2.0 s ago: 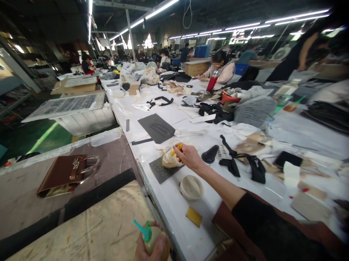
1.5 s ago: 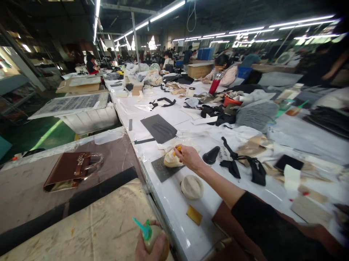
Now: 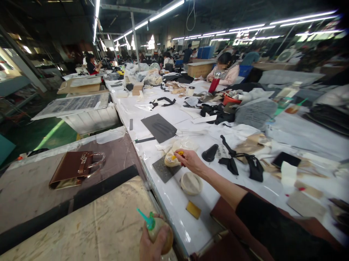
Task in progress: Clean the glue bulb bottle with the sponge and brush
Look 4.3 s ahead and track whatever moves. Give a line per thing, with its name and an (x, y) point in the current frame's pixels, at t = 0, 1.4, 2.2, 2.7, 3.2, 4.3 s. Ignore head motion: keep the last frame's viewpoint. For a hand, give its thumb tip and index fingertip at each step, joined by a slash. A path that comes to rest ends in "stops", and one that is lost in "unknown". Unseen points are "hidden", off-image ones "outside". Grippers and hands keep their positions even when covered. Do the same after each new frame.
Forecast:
glue bulb bottle with green nozzle: (159, 231) outside outside outside outside outside
yellow-handled paintbrush: (178, 154) outside outside outside outside (243, 216)
left hand: (164, 223)/(159, 217) outside/(183, 244) outside/(186, 240) outside/(175, 229) outside/(175, 226) outside/(191, 236)
right hand: (175, 154)/(174, 156) outside outside outside outside (275, 235)/(244, 213)

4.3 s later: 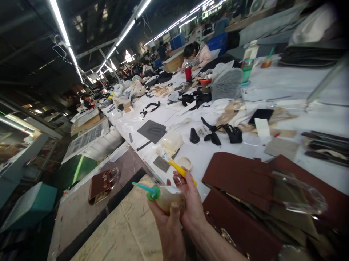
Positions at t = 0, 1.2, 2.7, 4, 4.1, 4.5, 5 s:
glue bulb bottle with green nozzle: (166, 199) (155, 206) (148, 205) (153, 208) (154, 210) (156, 214) (154, 214)
yellow-handled paintbrush: (178, 168) (201, 187) (198, 211) (198, 219) (201, 213) (198, 230) (217, 227)
left hand: (173, 199)/(155, 187) (134, 191)/(136, 188) (128, 191)/(129, 190) (136, 188)/(134, 199) (137, 188)/(134, 200) (140, 186)/(134, 202) (136, 186)/(132, 200)
right hand: (187, 170)/(183, 167) (214, 187)/(212, 186) (210, 210)/(207, 206) (207, 218)/(206, 217) (213, 209)/(212, 208) (208, 229)/(208, 225) (226, 227)/(226, 226)

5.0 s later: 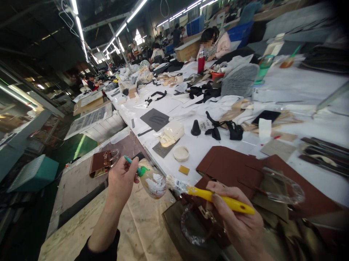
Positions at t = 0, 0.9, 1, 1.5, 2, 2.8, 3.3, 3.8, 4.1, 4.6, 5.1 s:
glue bulb bottle with green nozzle: (153, 182) (155, 184) (154, 189) (153, 188) (149, 185) (132, 168) (141, 167) (138, 166) (134, 159) (150, 163) (162, 180)
yellow-handled paintbrush: (206, 195) (198, 189) (207, 190) (213, 182) (200, 187) (194, 171) (187, 164) (192, 164) (199, 174) (201, 176) (200, 195)
left hand: (139, 158)/(134, 169) (137, 168)/(140, 170) (136, 168)/(138, 169) (129, 173)/(132, 173) (127, 170)/(129, 171) (106, 154)/(113, 157) (120, 155)/(121, 158) (117, 154)/(123, 154) (110, 153)/(119, 154) (126, 153)/(126, 158) (148, 160)/(144, 166)
right hand: (214, 196)/(214, 194) (212, 187)/(210, 188) (217, 188)/(215, 188) (225, 179)/(223, 181) (211, 184)/(208, 186) (215, 169)/(207, 175) (204, 163)/(198, 167) (207, 164)/(202, 170) (214, 171)/(210, 176) (216, 172)/(213, 178) (211, 195)/(207, 194)

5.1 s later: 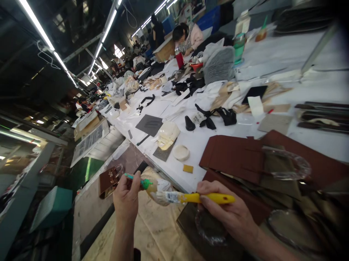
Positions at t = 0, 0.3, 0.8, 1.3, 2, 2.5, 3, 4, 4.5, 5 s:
glue bulb bottle with green nozzle: (158, 191) (156, 193) (164, 191) (166, 203) (172, 199) (173, 195) (169, 190) (168, 204) (164, 199) (167, 197)
yellow-handled paintbrush: (194, 198) (203, 186) (199, 187) (188, 188) (190, 181) (209, 180) (200, 198) (212, 172) (180, 196) (195, 181)
left hand: (139, 174)/(138, 180) (137, 175)/(137, 183) (147, 184)/(151, 182) (148, 182)/(152, 187) (154, 183)/(158, 186) (156, 177)/(157, 182) (164, 168)/(160, 176) (158, 174)/(157, 183) (156, 176)/(151, 186) (156, 178)/(151, 188)
right hand: (204, 197)/(201, 195) (212, 182)/(211, 182) (213, 179)/(212, 181) (196, 180)/(196, 182) (203, 174)/(204, 183) (220, 172)/(221, 178) (206, 196)/(203, 195) (220, 165)/(221, 170) (183, 195)/(183, 195) (202, 174)/(204, 178)

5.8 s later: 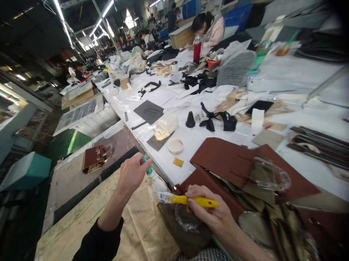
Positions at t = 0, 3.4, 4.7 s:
glue bulb bottle with green nozzle: (156, 186) (132, 180) (124, 178)
black cone-shaped cap: (190, 120) (156, 128) (154, 129)
left hand: (150, 159)/(143, 169) (119, 174)/(119, 178) (115, 169)/(116, 167)
right hand: (192, 200)/(191, 200) (156, 128)/(158, 123) (142, 177)/(139, 171)

